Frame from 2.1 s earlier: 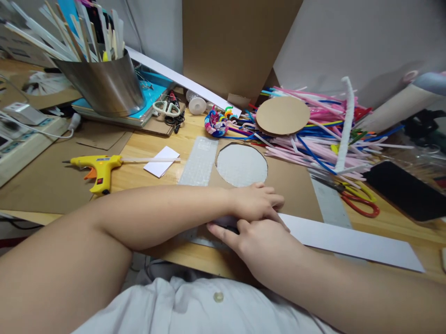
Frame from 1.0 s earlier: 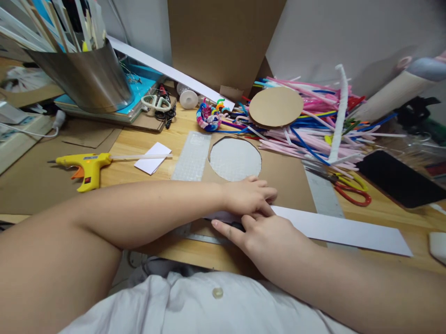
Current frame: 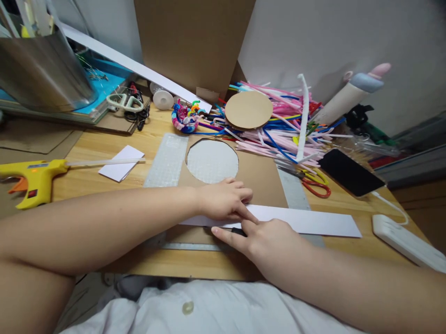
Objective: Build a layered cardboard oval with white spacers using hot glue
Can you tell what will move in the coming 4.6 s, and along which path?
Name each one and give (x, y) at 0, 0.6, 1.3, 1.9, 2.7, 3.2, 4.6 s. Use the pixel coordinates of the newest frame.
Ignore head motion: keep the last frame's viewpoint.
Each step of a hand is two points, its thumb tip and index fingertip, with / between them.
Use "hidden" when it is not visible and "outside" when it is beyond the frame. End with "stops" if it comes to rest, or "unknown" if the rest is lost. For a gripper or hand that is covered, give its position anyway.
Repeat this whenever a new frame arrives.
black utility knife: (239, 232) (262, 235) (259, 232) (249, 227) (250, 226) (259, 227) (293, 233)
long white strip: (259, 215) (258, 217) (277, 215) (278, 212) (280, 213) (280, 213) (243, 223)
left hand: (245, 222)/(257, 224) (250, 224)/(257, 226) (267, 225)/(273, 225) (263, 222)/(266, 223) (268, 222)/(264, 222) (269, 220)/(266, 222) (280, 222)/(275, 223)
right hand: (248, 247)/(214, 230) (279, 251)/(238, 233) (269, 244)/(236, 232) (256, 239)/(225, 229) (259, 238)/(225, 230) (267, 239)/(233, 230) (310, 244)/(268, 232)

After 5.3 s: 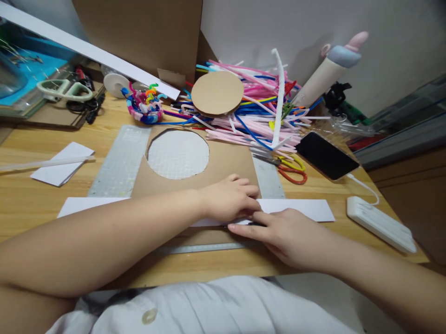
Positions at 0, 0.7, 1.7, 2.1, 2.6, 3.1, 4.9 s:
black utility knife: (255, 223) (267, 224) (296, 225) (307, 226) (335, 224) (294, 220) hidden
long white strip: (208, 221) (212, 222) (210, 222) (210, 223) (204, 220) (220, 214) (298, 225)
left hand: (253, 216)/(254, 214) (262, 218)/(256, 216) (262, 217)/(257, 219) (262, 218)/(257, 218) (262, 216)/(257, 218) (210, 252)/(232, 233) unknown
right hand: (264, 236)/(229, 228) (278, 234)/(239, 229) (314, 234)/(268, 228) (327, 235)/(281, 226) (329, 227)/(304, 205) (300, 203)/(284, 210) (322, 248)/(309, 222)

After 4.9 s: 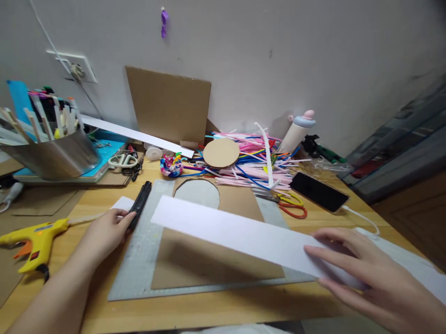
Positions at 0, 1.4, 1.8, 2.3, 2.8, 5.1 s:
long white strip: (286, 247) (180, 138) stops
cardboard sheet with round hole: (216, 249) (216, 249) (216, 249) (218, 251) (148, 216) hidden
right hand: (323, 274)/(305, 250) (224, 178)/(218, 173) (298, 259)/(286, 242) (306, 274)/(288, 249) (256, 328)/(232, 259) (142, 211)/(143, 206)

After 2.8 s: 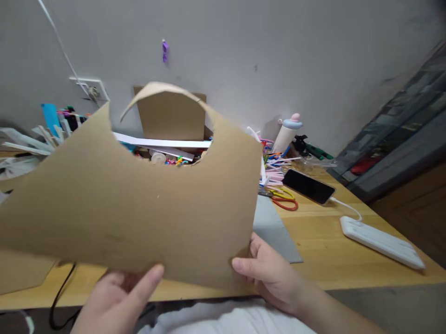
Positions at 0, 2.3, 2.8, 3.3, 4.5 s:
black utility knife: (147, 196) (147, 196) (158, 194) (268, 227) (260, 221)
cardboard sheet with round hole: (157, 204) hidden hidden hidden (196, 186)
right hand: (235, 267)/(222, 231) (151, 205)/(151, 201) (151, 197)/(153, 188) (274, 237)/(261, 213) (267, 231)/(257, 222)

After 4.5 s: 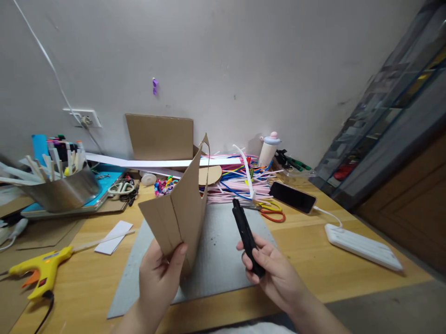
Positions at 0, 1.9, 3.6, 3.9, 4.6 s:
black utility knife: (247, 238) hidden hidden hidden (225, 263)
cardboard sheet with round hole: (187, 206) (198, 224) (199, 216) (199, 217) (198, 223)
left hand: (184, 246)/(182, 231) (191, 220)/(197, 223) (184, 217)/(181, 230) (183, 218)/(181, 231) (188, 204)/(173, 228)

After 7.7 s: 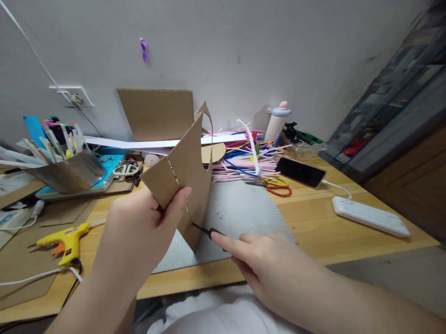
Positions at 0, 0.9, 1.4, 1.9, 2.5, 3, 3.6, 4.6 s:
black utility knife: (215, 234) (208, 233) (219, 237) (218, 237) (252, 242) (254, 209) (248, 136) (195, 191)
cardboard sheet with round hole: (192, 176) (193, 176) (190, 178) (197, 175) (175, 171) (180, 193) (209, 106) (152, 113)
narrow cardboard strip: (169, 197) (174, 201) (177, 200) (181, 201) (155, 205) (142, 231) (181, 230) (194, 223)
left hand: (182, 196)/(166, 221) (183, 192)/(165, 218) (192, 192)/(175, 216) (196, 203)/(188, 214) (180, 201)/(169, 229) (161, 214)/(158, 223) (174, 209)/(178, 217) (185, 211)/(182, 216)
right hand: (247, 264)/(213, 237) (237, 256)/(204, 235) (249, 258)/(217, 241) (252, 264)/(217, 243) (268, 254)/(249, 242) (238, 208)/(246, 208) (231, 139)/(240, 138) (190, 203)/(189, 198)

